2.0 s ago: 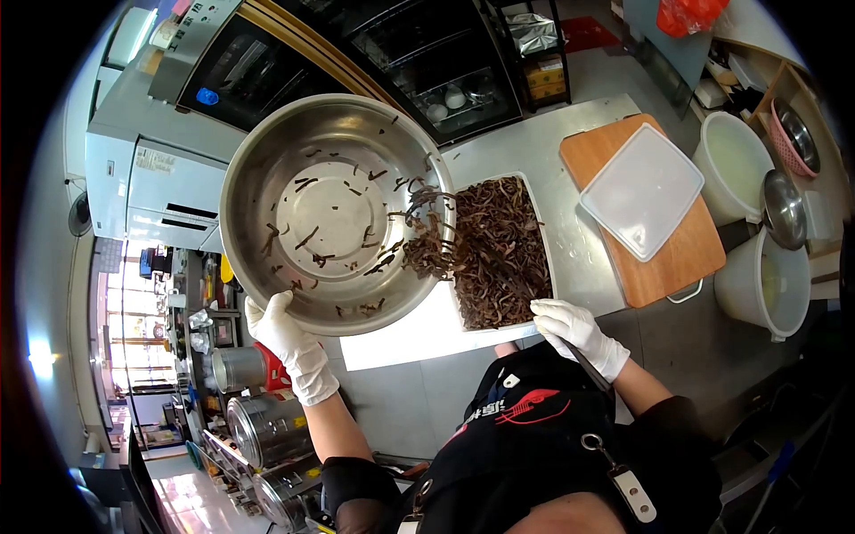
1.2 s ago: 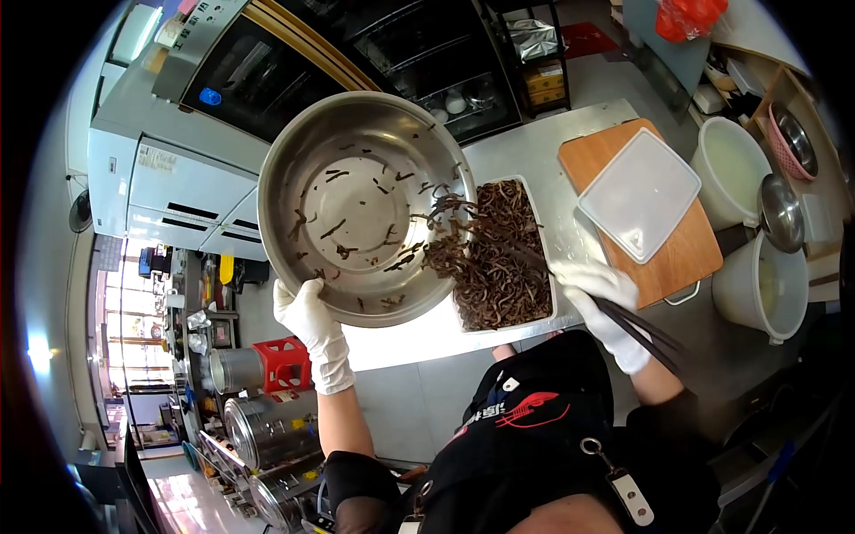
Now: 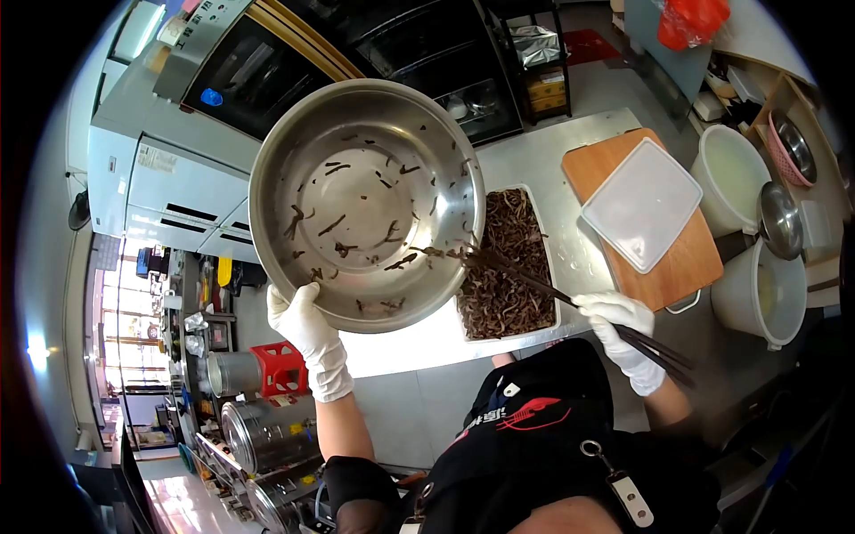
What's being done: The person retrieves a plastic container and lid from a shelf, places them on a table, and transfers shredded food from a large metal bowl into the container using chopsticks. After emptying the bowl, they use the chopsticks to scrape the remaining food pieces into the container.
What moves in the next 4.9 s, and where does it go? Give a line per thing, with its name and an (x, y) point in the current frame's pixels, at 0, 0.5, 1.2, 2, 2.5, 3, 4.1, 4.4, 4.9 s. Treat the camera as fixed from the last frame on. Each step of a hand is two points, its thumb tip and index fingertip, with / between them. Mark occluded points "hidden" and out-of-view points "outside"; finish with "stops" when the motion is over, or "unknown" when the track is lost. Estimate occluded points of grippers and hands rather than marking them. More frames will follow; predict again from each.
large stainless steel bowl: (366, 206) (362, 207) (356, 210) (356, 209) (356, 209) (358, 208) (338, 211) (335, 210) (331, 207)
pair of long dark chopsticks: (581, 307) (593, 310) (562, 297) (553, 300) (585, 318) (611, 309) (444, 202) (432, 234) (376, 246)
left hand: (309, 285)/(298, 273) (306, 289)/(291, 275) (308, 287)/(296, 279) (307, 284)/(297, 275) (307, 282)/(296, 274) (306, 280)/(295, 271) (297, 290)/(284, 287) stops
right hand: (585, 318)/(587, 309) (593, 317)/(592, 311) (557, 303)/(555, 300) (534, 294)/(530, 287) (560, 318)/(559, 308) (615, 313)/(616, 311) (434, 201)/(429, 189) (430, 232)/(428, 226) (379, 261)/(374, 242)

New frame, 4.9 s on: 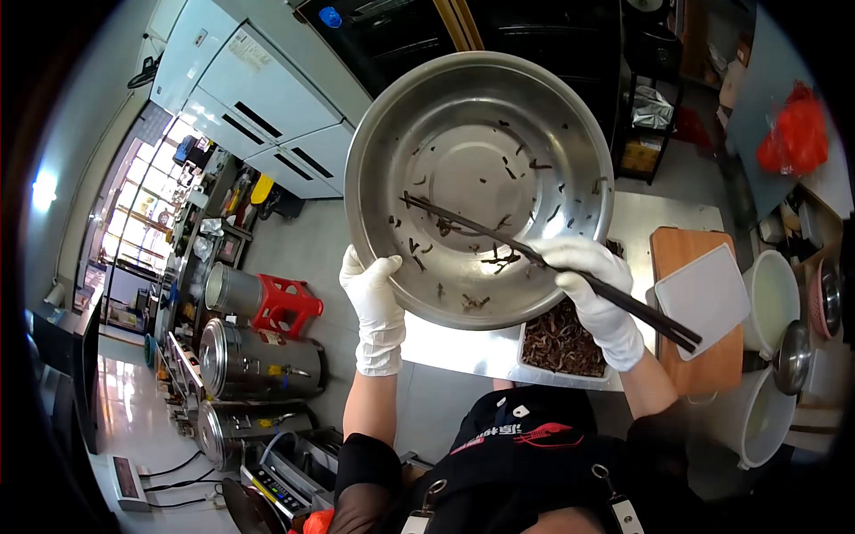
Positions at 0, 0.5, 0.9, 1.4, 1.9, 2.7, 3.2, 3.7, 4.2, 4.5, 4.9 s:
large stainless steel bowl: (478, 190) (484, 185) (485, 183) (486, 182) (487, 179) (489, 173) (489, 174) (492, 173) (493, 171) (496, 169) (500, 166)
pair of long dark chopsticks: (552, 264) (547, 269) (536, 282) (522, 306) (552, 322) (582, 318) (577, 383) (564, 342) (571, 337) (575, 332) (588, 323)
left hand: (395, 260)/(382, 247) (396, 256)/(383, 245) (396, 254)/(383, 247) (397, 252)/(384, 244) (398, 253)/(387, 233) (398, 245)/(387, 238) (403, 248)/(392, 227) (405, 246)/(393, 239) (405, 243)/(393, 236) (405, 240)/(396, 225) (408, 238)/(401, 222)
right hand: (550, 282)/(549, 259) (525, 285)/(523, 262) (520, 300)/(514, 273) (507, 317)/(498, 299) (532, 332)/(525, 304) (580, 322)/(573, 308) (563, 409)/(566, 375) (556, 368)/(561, 341) (562, 357)/(562, 331) (566, 351)/(572, 322) (586, 342)/(588, 320)

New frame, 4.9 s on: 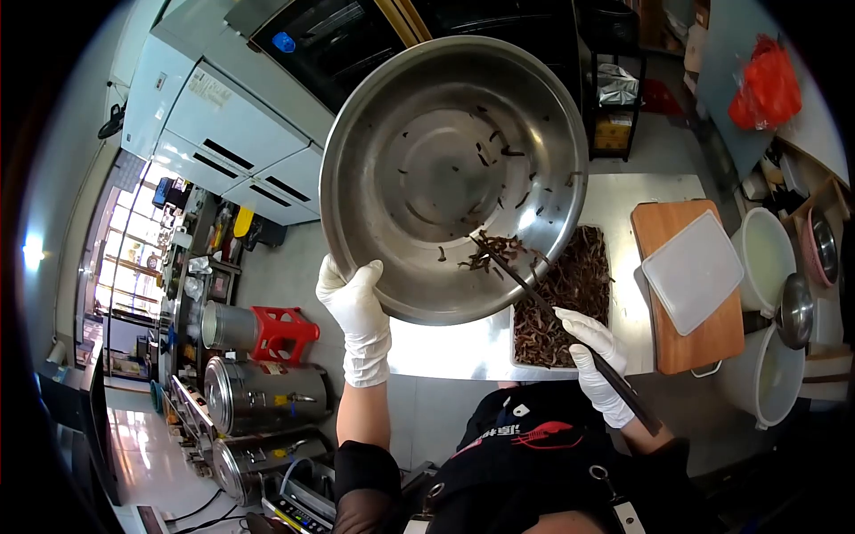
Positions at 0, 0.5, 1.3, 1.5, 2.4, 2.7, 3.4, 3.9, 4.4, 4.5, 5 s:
large stainless steel bowl: (453, 180) (461, 178) (468, 182) (468, 183) (495, 193) (513, 197) (529, 186) (484, 186) (468, 184) stops
pair of long dark chopsticks: (565, 327) (538, 350) (557, 330) (585, 332) (590, 329) (619, 343) (616, 345) (670, 189) (625, 295) (634, 266) (694, 220)
left hand: (372, 267)/(362, 254) (377, 262)/(366, 256) (379, 268)/(370, 264) (381, 270)/(372, 267) (402, 278)/(398, 284) (420, 279)/(413, 302) (426, 269)/(417, 290) (375, 268)/(366, 250) (366, 265)/(357, 248) (366, 265)/(357, 248) (360, 262)/(351, 246)
right hand: (565, 346)/(565, 324) (535, 386)/(533, 360) (555, 354)/(558, 328) (578, 360)/(580, 331) (578, 348)/(579, 323) (612, 365)/(613, 344) (605, 357)/(606, 340) (693, 186)/(673, 177) (606, 309)/(605, 284) (616, 291)/(617, 257) (716, 233)/(698, 212)

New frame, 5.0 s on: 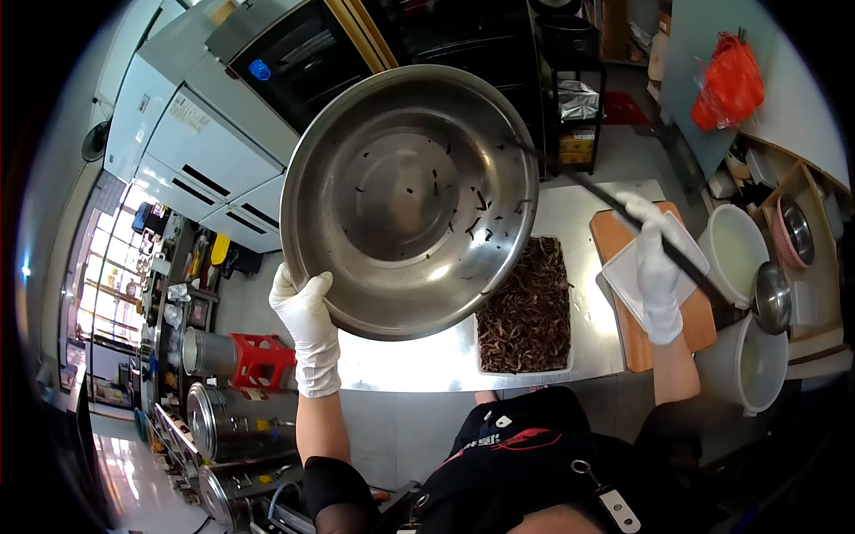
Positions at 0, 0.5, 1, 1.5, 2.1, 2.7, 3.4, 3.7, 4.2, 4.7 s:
large stainless steel bowl: (409, 200) (410, 198) (428, 191) (427, 190) (421, 190) (423, 187) (436, 185) (447, 185) (453, 186) (455, 182)
pair of long dark chopsticks: (625, 215) (617, 260) (566, 248) (571, 320) (552, 282) (552, 285) (558, 302) (571, 318) (559, 309) (571, 292)
left hand: (323, 276)/(315, 262) (323, 275)/(313, 259) (334, 266)/(325, 249) (336, 262)/(328, 247) (329, 266)/(320, 249) (328, 268)/(319, 251) (344, 261)/(338, 259) (358, 261)/(348, 285) (362, 262)/(355, 284) (361, 260)/(357, 276)
right hand: (647, 224)/(630, 207) (648, 248)/(623, 250) (550, 271)/(552, 244) (562, 336)/(563, 309) (546, 321)/(543, 282) (535, 314)/(540, 281) (548, 326)/(545, 301) (560, 349)/(560, 320) (549, 339)/(546, 312) (567, 320)/(563, 294)

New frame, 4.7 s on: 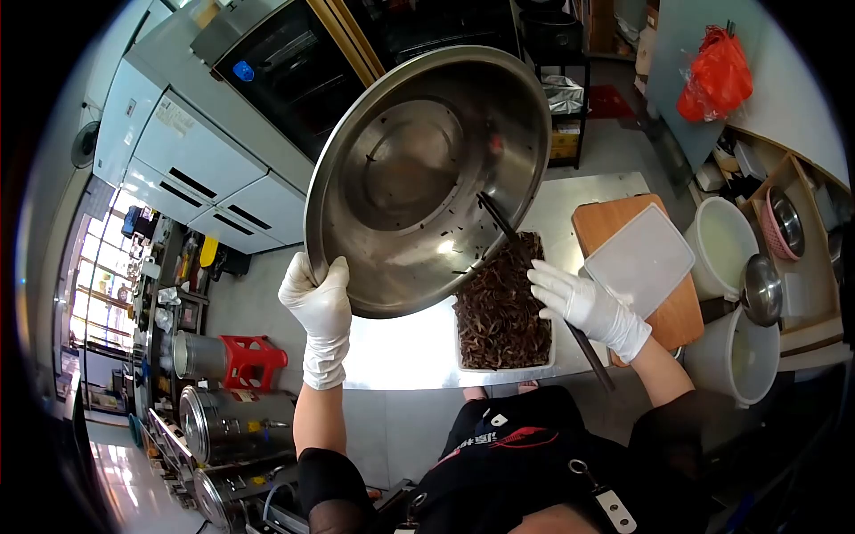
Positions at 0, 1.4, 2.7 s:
pair of long dark chopsticks: (548, 287) (568, 260) (588, 278)
right hand: (544, 314)/(540, 289) (607, 255)/(587, 259) (629, 274)/(611, 276)

